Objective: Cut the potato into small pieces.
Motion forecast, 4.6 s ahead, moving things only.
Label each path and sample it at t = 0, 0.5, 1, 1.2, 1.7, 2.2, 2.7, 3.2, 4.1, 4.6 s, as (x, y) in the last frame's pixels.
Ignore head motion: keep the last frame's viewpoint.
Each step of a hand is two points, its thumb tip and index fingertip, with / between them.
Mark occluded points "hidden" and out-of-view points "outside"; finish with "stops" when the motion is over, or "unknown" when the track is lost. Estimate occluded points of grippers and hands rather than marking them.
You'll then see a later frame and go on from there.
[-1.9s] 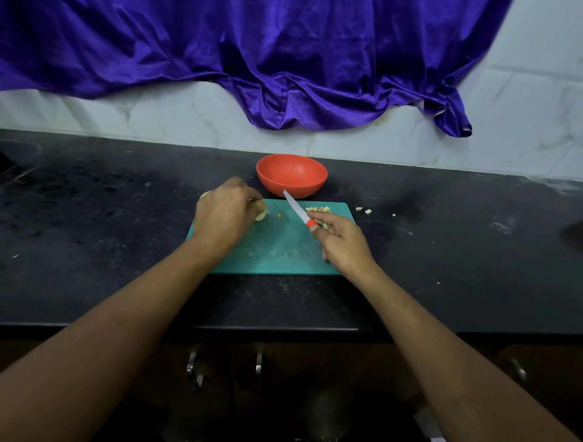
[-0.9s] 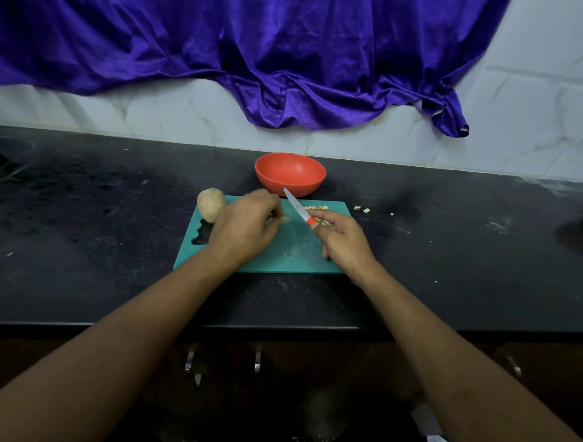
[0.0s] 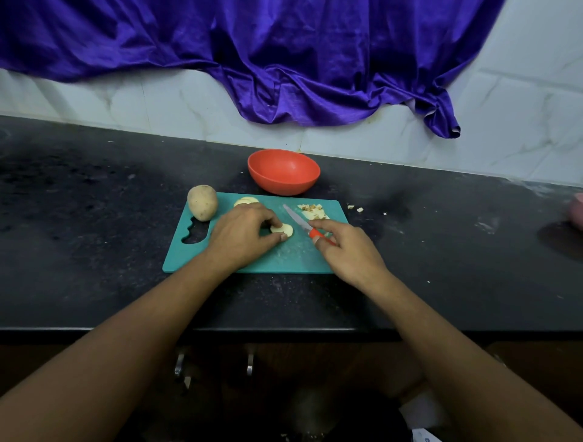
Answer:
orange-handled knife: (308, 227) (308, 229) (304, 229) (297, 230) (298, 230) (294, 231) (299, 228) (288, 229) (285, 230) (290, 229)
right hand: (314, 233)/(309, 217) (316, 236)/(308, 219) (311, 234)/(302, 217) (303, 234)/(295, 215) (305, 239)/(298, 218) (298, 240)/(289, 217) (307, 237)/(297, 215) (300, 241)/(289, 216) (294, 241)/(281, 217) (300, 238)/(288, 217)

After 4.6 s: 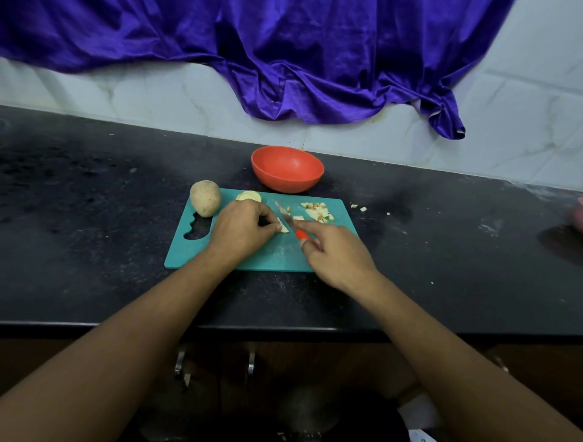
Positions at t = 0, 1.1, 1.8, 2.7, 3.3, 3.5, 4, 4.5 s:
orange-handled knife: (294, 227) (320, 229) (311, 229) (299, 226) (300, 229) (306, 229) (297, 230) (309, 232)
left hand: (281, 225)/(279, 224) (277, 225)/(278, 224) (266, 225)/(280, 221) (286, 229)/(284, 215) (290, 228)/(282, 218) (289, 227)/(279, 216) stops
right hand: (304, 237)/(292, 215) (329, 239)/(318, 219) (323, 239)/(313, 219) (312, 230)/(298, 211) (310, 238)/(302, 218) (316, 238)/(308, 219) (307, 239)/(297, 219) (317, 241)/(307, 221)

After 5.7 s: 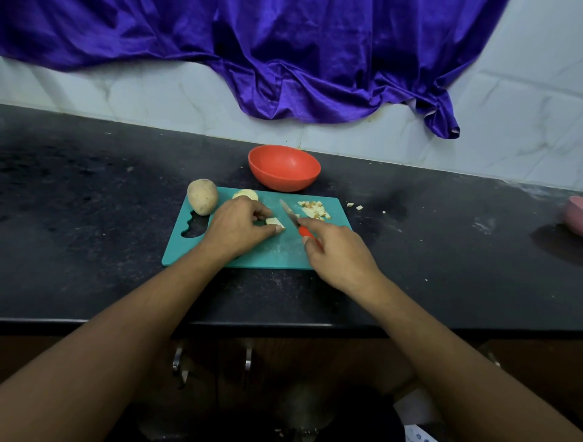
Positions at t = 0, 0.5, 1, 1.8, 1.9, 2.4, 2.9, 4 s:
orange-handled knife: (299, 225) (285, 234) (293, 227) (284, 232) (299, 230) (275, 242) (306, 221) (302, 215)
potato slice: (274, 222) (272, 223) (271, 223) (268, 223) (268, 222) (269, 224) (310, 211) hidden
left hand: (281, 225)/(272, 211) (278, 224)/(271, 217) (277, 226)/(268, 211) (272, 225)/(269, 220) (272, 225)/(269, 220) (252, 214)/(252, 209) (250, 216)/(253, 210) (257, 203)/(255, 197)
right hand: (306, 235)/(297, 212) (291, 239)/(281, 217) (300, 236)/(293, 215) (295, 243)/(285, 219) (307, 241)/(298, 220) (285, 251)/(273, 227) (311, 228)/(303, 210) (310, 223)/(305, 202)

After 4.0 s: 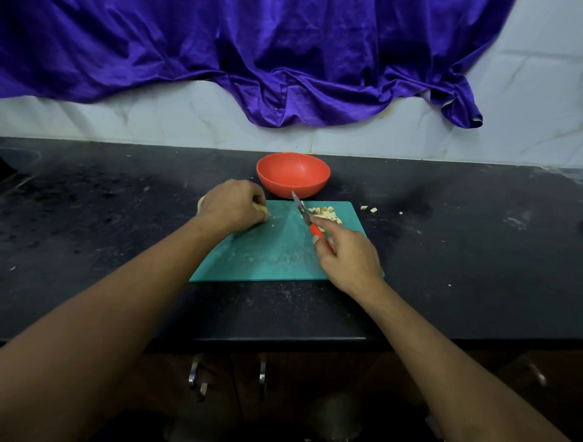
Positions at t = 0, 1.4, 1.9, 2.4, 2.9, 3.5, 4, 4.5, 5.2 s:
orange-handled knife: (310, 223) (309, 224) (308, 235) (298, 236) (307, 235) (298, 242) (292, 239) (299, 238) (300, 235)
potato slice: (261, 211) (281, 239) (283, 237) (289, 235) stops
left hand: (266, 214)/(263, 208) (291, 242)/(282, 233) (288, 241)/(282, 231) (291, 236)/(284, 232) (287, 236)/(282, 230) (288, 236)/(282, 230) (287, 236)/(283, 231) (283, 238)/(280, 234) (278, 238)/(278, 234)
right hand: (317, 232)/(312, 210) (316, 234)/(309, 213) (316, 242)/(306, 226) (309, 243)/(297, 224) (313, 242)/(303, 227) (308, 254)/(298, 230) (300, 251)/(290, 229) (307, 246)/(298, 229) (310, 245)/(297, 227)

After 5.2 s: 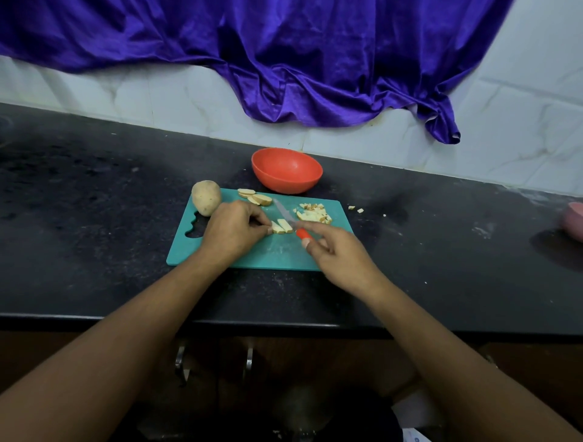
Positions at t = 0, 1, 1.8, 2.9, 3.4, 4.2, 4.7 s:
orange-handled knife: (296, 227) (295, 229) (296, 225) (294, 232) (288, 230) (285, 233) (285, 233)
left hand: (272, 229)/(272, 226) (272, 232)/(269, 222) (277, 230)/(273, 209) (284, 232)/(268, 216) (282, 230)/(272, 219) stops
right hand: (304, 238)/(293, 219) (309, 239)/(295, 219) (309, 233)/(295, 214) (301, 239)/(295, 219) (295, 241)/(288, 218) (293, 241)/(284, 221) (292, 247)/(283, 220)

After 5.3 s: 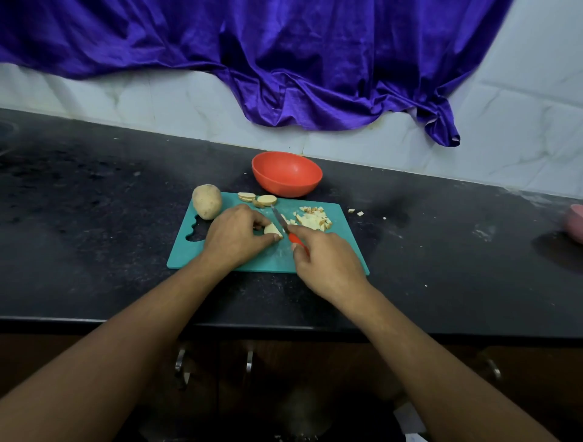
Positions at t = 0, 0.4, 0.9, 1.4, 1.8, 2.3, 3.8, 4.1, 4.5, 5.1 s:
orange-handled knife: (289, 231) (281, 235) (296, 235) (278, 237) (278, 237) (276, 240) (310, 221) stops
potato slice: (271, 230) (270, 230) (270, 230) (269, 229) (271, 230) (267, 230) (321, 216) stops
potato slice: (267, 200) (267, 200) (267, 200) (267, 200) (267, 200) (267, 200) (274, 201) (273, 200) (275, 204) (279, 220)
left hand: (279, 233)/(272, 223) (275, 230)/(272, 222) (276, 232)/(268, 223) (269, 231)/(267, 224) (269, 231)/(267, 225) (251, 224)/(258, 219) (272, 203)/(272, 198) (271, 207)/(270, 199) (277, 205)/(272, 200) (279, 205)/(281, 204)
right hand: (296, 239)/(287, 218) (289, 243)/(278, 221) (303, 242)/(295, 225) (284, 244)/(276, 223) (287, 249)/(276, 226) (286, 248)/(275, 227) (316, 232)/(311, 209) stops

